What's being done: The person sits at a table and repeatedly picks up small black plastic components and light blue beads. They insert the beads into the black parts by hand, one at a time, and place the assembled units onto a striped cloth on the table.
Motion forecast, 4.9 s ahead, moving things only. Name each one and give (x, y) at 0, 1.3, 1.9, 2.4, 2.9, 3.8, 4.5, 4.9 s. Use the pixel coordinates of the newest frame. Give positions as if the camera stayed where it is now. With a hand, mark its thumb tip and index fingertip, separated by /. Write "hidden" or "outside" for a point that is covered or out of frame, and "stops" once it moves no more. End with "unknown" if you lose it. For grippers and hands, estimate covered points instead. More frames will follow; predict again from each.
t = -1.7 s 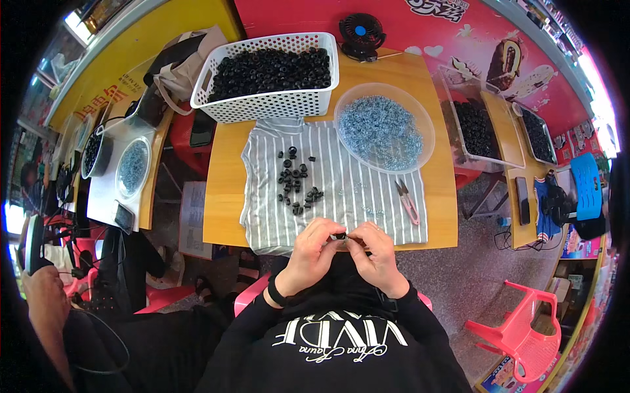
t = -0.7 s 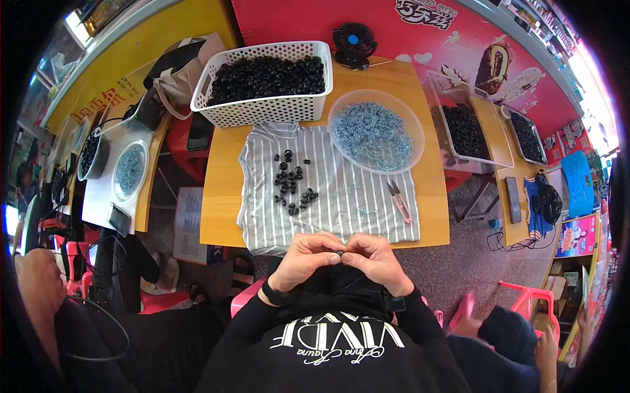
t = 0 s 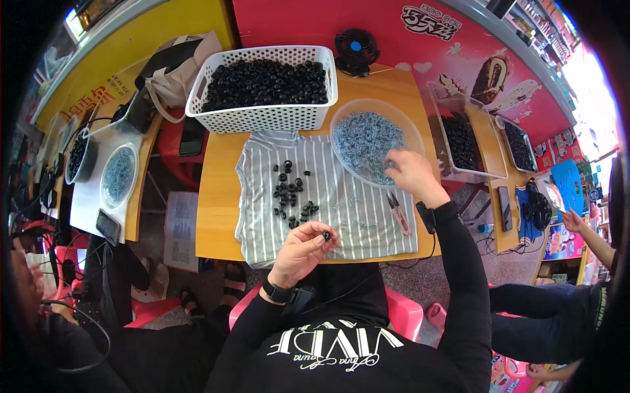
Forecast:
round black plastic part: (326, 236) (329, 246) (326, 246) (323, 245) (342, 255) (345, 268) (346, 273) (353, 291)
small black plastic insert: hidden hidden hidden (328, 207) (351, 258) hidden hidden hidden
left hand: (321, 238)/(327, 231) (324, 251)/(330, 241) (321, 249)/(327, 241) (318, 250)/(324, 239) (334, 258)/(343, 246) (341, 271)/(348, 263) (344, 278)/(352, 254) (348, 295)/(358, 264)
right hand: (393, 169)/(391, 162) (317, 197)/(313, 190) (313, 213)/(315, 207) (330, 216)/(333, 211) (352, 263)/(353, 258) (347, 274)/(353, 272) (347, 283)/(348, 266) (347, 302)/(344, 284)

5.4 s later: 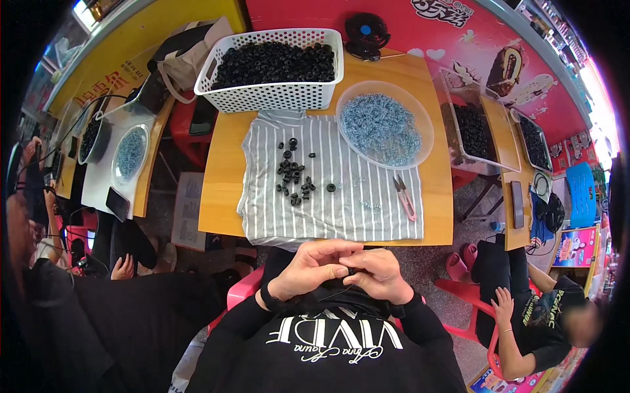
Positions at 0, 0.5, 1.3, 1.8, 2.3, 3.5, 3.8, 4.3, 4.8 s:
round black plastic part: (352, 271) hidden hidden (346, 238) (348, 248) hidden hidden hidden hidden
left hand: (345, 272)/(358, 242) (336, 226)/(351, 207) (339, 225)/(349, 210) (340, 235)/(352, 219) (343, 245)/(355, 221) (338, 226)/(345, 207) (333, 218)/(339, 209) (339, 221)/(346, 214) (343, 229)/(351, 208)
right hand: (343, 282)/(343, 262) (345, 233)/(345, 218) (344, 233)/(344, 217) (341, 249)/(342, 228) (343, 260)/(344, 236) (348, 236)/(341, 217) stops

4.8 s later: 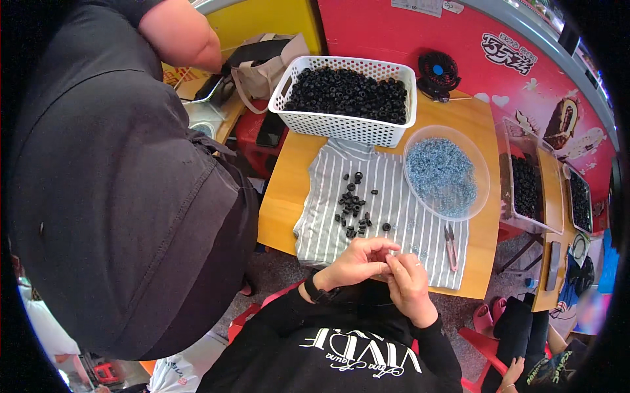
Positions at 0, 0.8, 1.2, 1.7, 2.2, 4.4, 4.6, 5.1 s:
round black plastic part: hidden (420, 271) (534, 205) (479, 238) hidden hidden hidden hidden
round black plastic part: (386, 227) (386, 227) (386, 227) (386, 227) (386, 227) (388, 257) (386, 257) (380, 237)
left hand: (388, 268)/(399, 249) (382, 290)/(400, 270) (369, 284)/(382, 267) (366, 281)/(376, 266) (364, 281)/(373, 267) (385, 265)/(386, 256) (386, 263)/(386, 255) (401, 267)/(403, 255)
right hand: (388, 274)/(389, 257) (417, 280)/(419, 267) (525, 208)/(527, 198) (491, 235)/(477, 228) (502, 218)/(507, 207) (431, 258)/(432, 255) (432, 257)/(434, 254) (412, 264)/(413, 261)

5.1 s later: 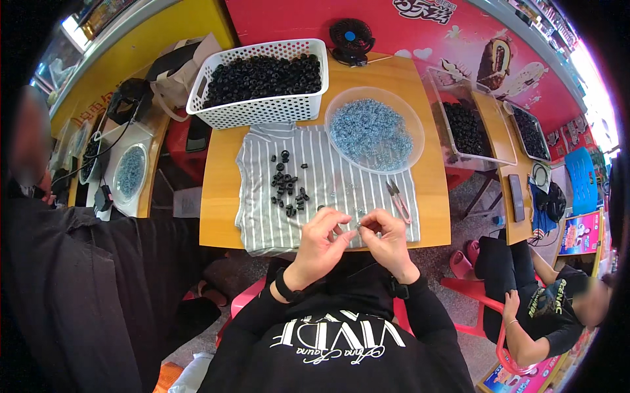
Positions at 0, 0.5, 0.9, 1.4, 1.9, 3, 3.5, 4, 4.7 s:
round black plastic part: (321, 208) (321, 208) (326, 217) (332, 228) (338, 240) (310, 243) (306, 241) (319, 238) (329, 239)
small black plastic insert: hidden hidden hidden hidden hidden hidden (317, 211) (342, 224) (335, 240)
light blue bead: (358, 228) (352, 230) (349, 232) (347, 235) (344, 238) hidden hidden hidden hidden
left hand: (352, 232)/(350, 220) (345, 228)/(349, 229) (337, 217)/(336, 215) (320, 215)/(322, 204) (340, 249)/(340, 237) (314, 252)/(314, 235) (308, 249)/(310, 233) (313, 242)/(322, 224) (324, 245)/(329, 227)
right hand: (363, 228)/(363, 225) (356, 235)/(359, 232) (363, 236)/(364, 235) (357, 239)/(359, 238) (349, 244)/(352, 241) (319, 202)/(318, 199) (322, 214)/(324, 210) (347, 228)/(347, 224) (340, 244)/(339, 238)

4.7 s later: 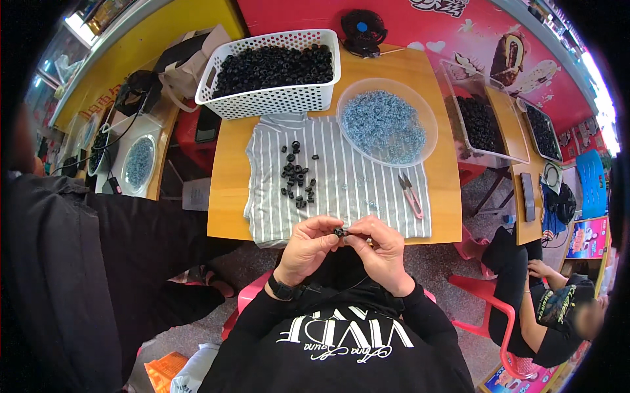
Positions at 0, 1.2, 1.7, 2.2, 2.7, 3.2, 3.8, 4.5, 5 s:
left hand: (333, 238)/(339, 220) (335, 239)/(343, 225) (338, 244)/(347, 223) (346, 261)/(357, 240) (338, 227)/(343, 214) (332, 224)/(335, 219) (335, 227)/(338, 223) (335, 252)/(343, 232) (311, 212)/(307, 201)
right hand: (350, 238)/(349, 232) (347, 245)/(351, 240) (345, 253)/(345, 237) (346, 272)/(343, 253) (345, 235)/(339, 220) (344, 241)/(339, 220) (345, 246)/(340, 229) (415, 203)/(419, 195) (385, 210)/(387, 195)

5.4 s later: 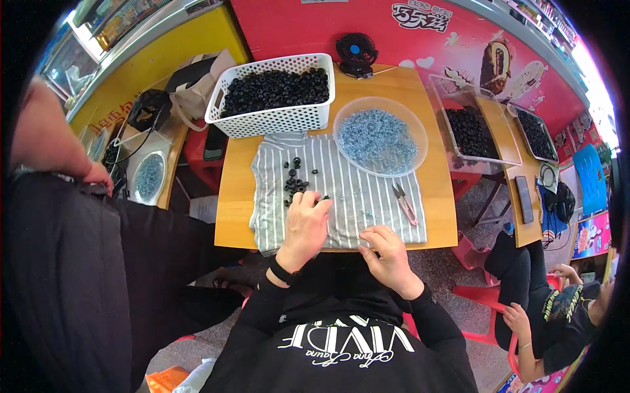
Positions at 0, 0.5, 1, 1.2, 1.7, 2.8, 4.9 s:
round black plastic part: hidden hidden hidden hidden (344, 240) (342, 239) (322, 247)
left hand: (326, 214)/(330, 202) (289, 180)/(291, 167) (289, 189)/(292, 182) (289, 188)/(288, 181) (339, 240)/(346, 229) (337, 242)/(343, 232) (315, 247)/(324, 239)
right hand: (362, 248)/(363, 237) (372, 240)/(374, 233) (370, 244)/(371, 236) (371, 243)/(372, 236) (364, 235)/(364, 232) (364, 231)/(362, 226) (339, 248)/(340, 241)

